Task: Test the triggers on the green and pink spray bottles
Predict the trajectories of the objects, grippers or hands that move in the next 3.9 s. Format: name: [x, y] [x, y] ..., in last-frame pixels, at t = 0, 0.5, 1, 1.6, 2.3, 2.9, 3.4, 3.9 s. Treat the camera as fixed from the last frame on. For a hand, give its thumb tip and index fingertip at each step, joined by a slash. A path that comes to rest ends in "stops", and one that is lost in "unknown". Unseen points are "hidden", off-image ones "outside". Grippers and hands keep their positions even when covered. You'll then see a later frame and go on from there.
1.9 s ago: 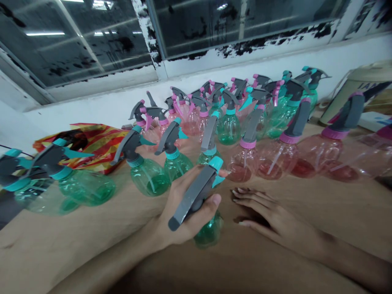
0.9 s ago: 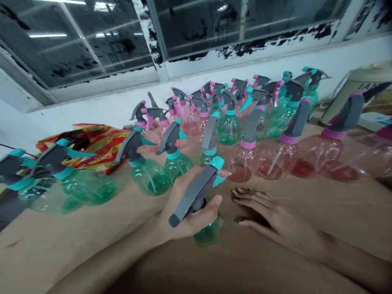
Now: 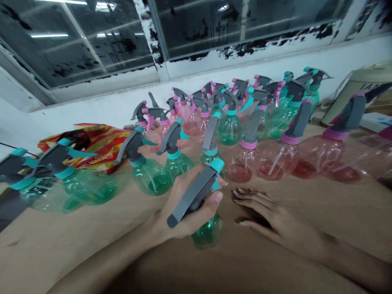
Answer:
green spray bottle with grey and teal trigger: [205, 209] [205, 209] [201, 215] [196, 223] [106, 207] [117, 178] [117, 175] [117, 175]
green spray bottle with grey and teal trigger: [146, 170] [146, 170] [146, 170] [146, 170] [146, 170] [146, 170] [149, 175] [142, 224]
left hand: [218, 195]/[224, 189] [220, 202]/[229, 176] unknown
right hand: [245, 225]/[234, 201] [245, 224]/[234, 202] [244, 224]/[234, 201] [244, 226]/[234, 203] [224, 236]/[219, 217] [148, 200]/[163, 173] [134, 189]/[160, 165] [131, 244]/[163, 205]

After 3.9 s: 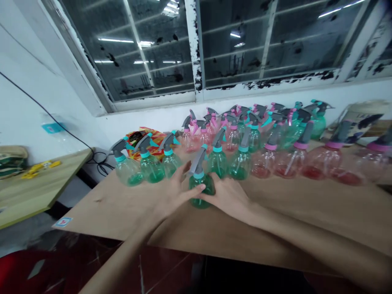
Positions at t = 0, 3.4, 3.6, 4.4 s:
green spray bottle with grey and teal trigger: [200, 184] [251, 177] [251, 176] [252, 172]
left hand: [204, 184]/[193, 162] [255, 174]/[260, 169] [257, 172]/[264, 166] [260, 167]/[264, 160]
right hand: [195, 194]/[208, 180] [264, 199]/[253, 185] stops

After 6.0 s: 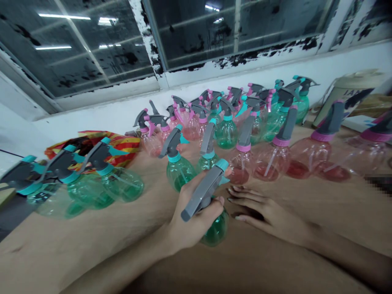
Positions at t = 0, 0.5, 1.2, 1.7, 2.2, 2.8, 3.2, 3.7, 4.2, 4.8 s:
green spray bottle with grey and teal trigger: [211, 207] [210, 208] [211, 207] [211, 208] [209, 207] [211, 212] [197, 221] [139, 204] [148, 179] [148, 172]
left hand: [220, 197]/[227, 189] [220, 197]/[227, 185] [221, 196]/[228, 179] [221, 200]/[228, 185] [225, 197]/[230, 180] [228, 215]/[213, 172] [201, 239]/[188, 207] [135, 214]/[126, 199] [147, 184]/[142, 172] [145, 187]/[134, 167]
right hand: [240, 220]/[228, 200] [240, 220]/[228, 200] [240, 220]/[228, 199] [240, 219]/[228, 200] [240, 220]/[228, 200] [239, 220]/[228, 201] [241, 220]/[230, 202] [238, 220]/[230, 204] [193, 187]/[199, 168] [169, 175]/[182, 163]

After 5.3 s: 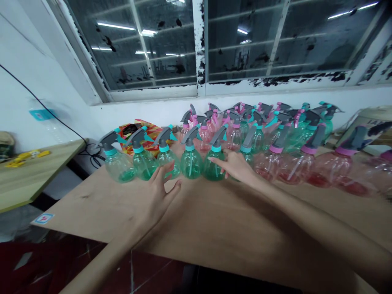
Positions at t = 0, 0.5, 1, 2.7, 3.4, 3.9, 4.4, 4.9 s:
green spray bottle with grey and teal trigger: [214, 158] [219, 190] [231, 204] [251, 186] stops
left hand: [180, 180]/[177, 164] [232, 187]/[219, 157] [241, 184]/[247, 170] [262, 180]/[264, 177] [262, 176]/[265, 177] [257, 178]/[260, 176] [260, 175]/[265, 174] [258, 176]/[262, 176]
right hand: [210, 158]/[216, 156] [217, 194]/[225, 183] [260, 214]/[252, 196] [268, 211]/[256, 190] stops

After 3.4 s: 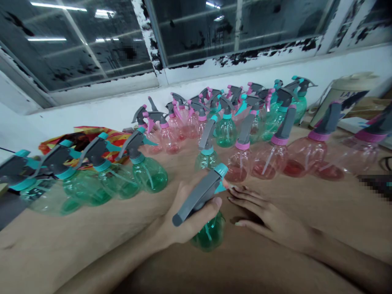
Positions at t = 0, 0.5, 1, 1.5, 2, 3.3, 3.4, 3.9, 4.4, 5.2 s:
left hand: [219, 198]/[223, 199] [214, 200]/[218, 197] [215, 199]/[223, 196] [215, 198]/[220, 197] [216, 199]/[218, 201] [216, 199]/[219, 196] [216, 199]/[220, 193] [217, 195]/[222, 194] [216, 197]/[225, 187] [217, 194]/[218, 194]

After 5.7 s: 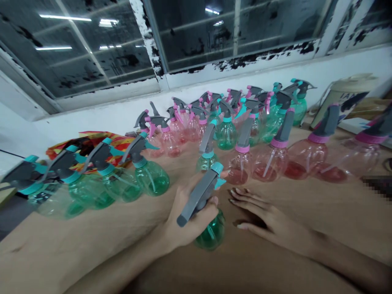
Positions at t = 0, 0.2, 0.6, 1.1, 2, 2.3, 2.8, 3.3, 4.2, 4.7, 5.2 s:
green spray bottle with grey and teal trigger: [207, 211] [206, 211] [204, 213] [205, 212] [206, 212] [206, 212] [204, 213] [207, 218] [174, 188] [177, 168] [169, 175]
left hand: [212, 198]/[222, 190] [213, 199]/[220, 190] [213, 202]/[221, 198] [214, 202]/[214, 204] [215, 200]/[221, 196] [215, 200]/[227, 185] [213, 198]/[221, 198] [229, 214]/[222, 177] [181, 185]/[174, 176] [183, 166]/[177, 159] [169, 197]/[143, 163]

